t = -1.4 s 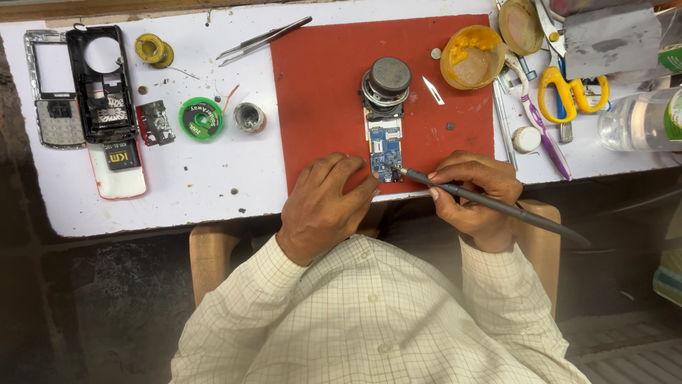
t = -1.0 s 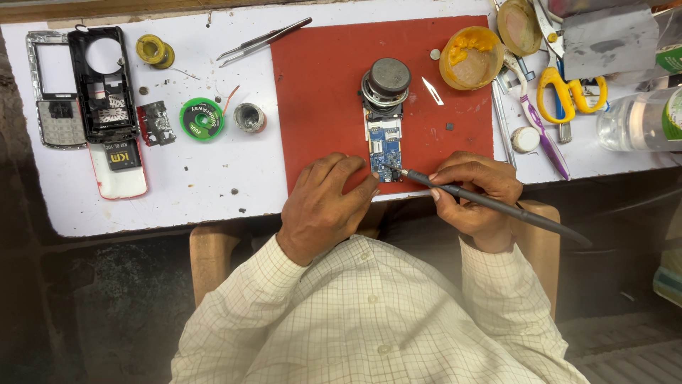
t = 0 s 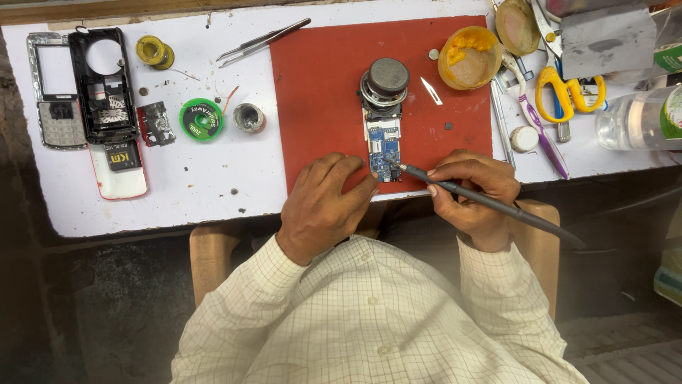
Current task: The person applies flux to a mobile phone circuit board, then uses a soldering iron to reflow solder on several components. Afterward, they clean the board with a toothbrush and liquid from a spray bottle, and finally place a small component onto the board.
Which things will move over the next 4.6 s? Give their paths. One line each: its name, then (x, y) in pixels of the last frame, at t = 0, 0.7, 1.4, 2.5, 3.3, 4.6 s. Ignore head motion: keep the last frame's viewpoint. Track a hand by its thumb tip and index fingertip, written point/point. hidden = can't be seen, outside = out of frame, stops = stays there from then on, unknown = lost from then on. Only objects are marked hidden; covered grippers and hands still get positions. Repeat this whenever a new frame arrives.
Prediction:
dark grey soldering iron: (480, 198) (476, 198) (480, 196) (479, 196) (544, 186) hidden
left hand: (372, 190)/(371, 175) (372, 190)/(372, 175) (371, 189)/(373, 174) (369, 189)/(370, 175) (369, 182)/(369, 172) (364, 170)/(364, 161)
right hand: (429, 184)/(435, 170) (425, 186)/(432, 171) (428, 182)/(435, 168) (428, 185)/(433, 172) (525, 176)/(533, 172) outside

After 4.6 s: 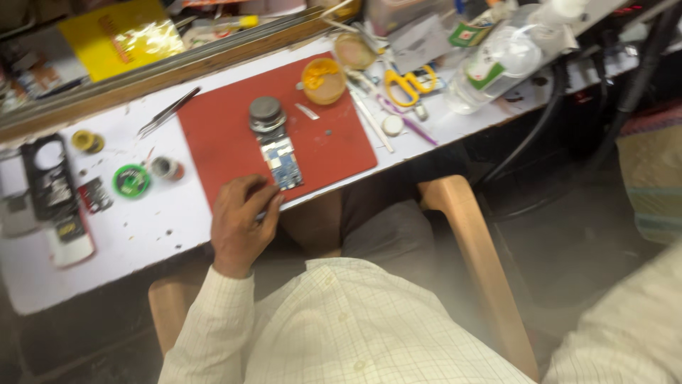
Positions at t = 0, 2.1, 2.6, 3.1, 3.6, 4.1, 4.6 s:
purple and white toothbrush: (390, 108) (390, 108) (387, 102) (384, 94) (303, 217) (320, 249) (326, 247)
clear spray bottle with green and white label: (503, 59) (503, 59) (503, 59) (503, 59) (503, 59) (493, 55) (352, 211)
left hand: (280, 195)/(275, 187) (275, 191)/(267, 186) (277, 191)/(268, 185) (306, 211)/(289, 187) (315, 223)/(331, 217) (341, 242)/(347, 241) (360, 260)/(344, 208)

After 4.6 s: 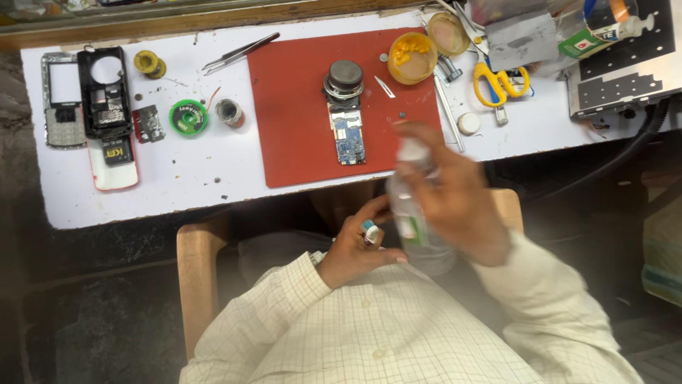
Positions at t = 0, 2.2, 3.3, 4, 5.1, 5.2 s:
purple and white toothbrush: (372, 235) (288, 205) (381, 156) (383, 150) (394, 139) (386, 149)
clear spray bottle with green and white label: (419, 208) (604, 95) stops
left hand: (405, 257)/(398, 198) (305, 184)/(331, 175) (361, 182)/(347, 158) stops

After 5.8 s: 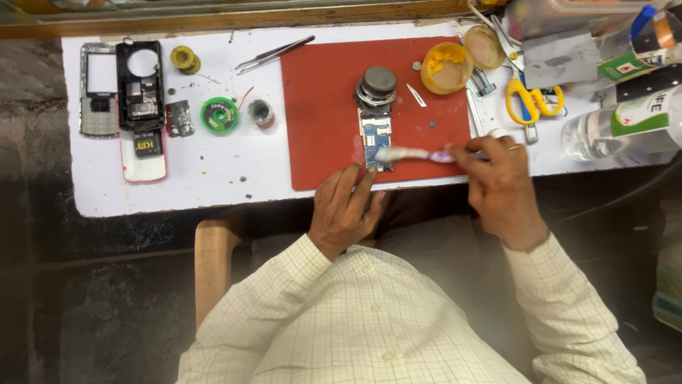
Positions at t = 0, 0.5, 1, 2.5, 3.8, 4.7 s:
purple and white toothbrush: (435, 156) (434, 156) (435, 153) (419, 160) (411, 152) (422, 149)

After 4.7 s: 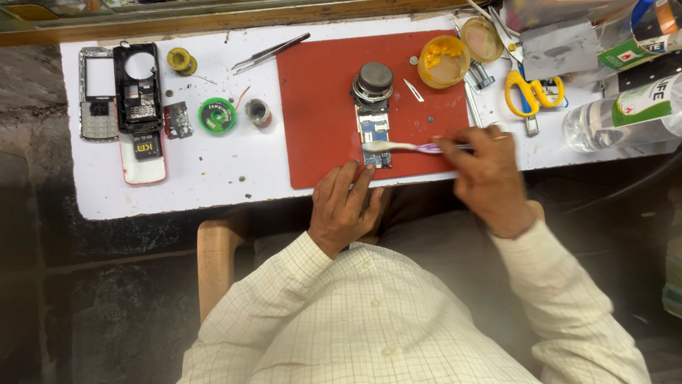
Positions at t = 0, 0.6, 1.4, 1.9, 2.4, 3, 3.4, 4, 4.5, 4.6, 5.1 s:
purple and white toothbrush: (423, 147) (433, 149) (428, 144) (401, 154) (420, 153) (456, 135) (455, 134) (458, 138) (459, 140) (454, 141) (437, 155)
left hand: (378, 189)/(369, 166) (379, 188)/(369, 166) (378, 188)/(368, 166) (378, 188)/(369, 165) (380, 189)/(370, 166) (376, 186)/(367, 164) (359, 162)/(368, 142) (363, 164)/(374, 148) (363, 166)/(373, 150) (363, 167)/(371, 151) (361, 186)/(369, 165)
right hand: (463, 163)/(434, 138) (471, 161)/(440, 137) (468, 161)/(440, 135) (455, 164)/(425, 139) (468, 163)/(444, 141) (463, 160)/(451, 150) (461, 159)/(450, 148) (463, 159)/(452, 150) (462, 162)/(452, 153) (459, 162)/(454, 150) (465, 162)/(454, 147)

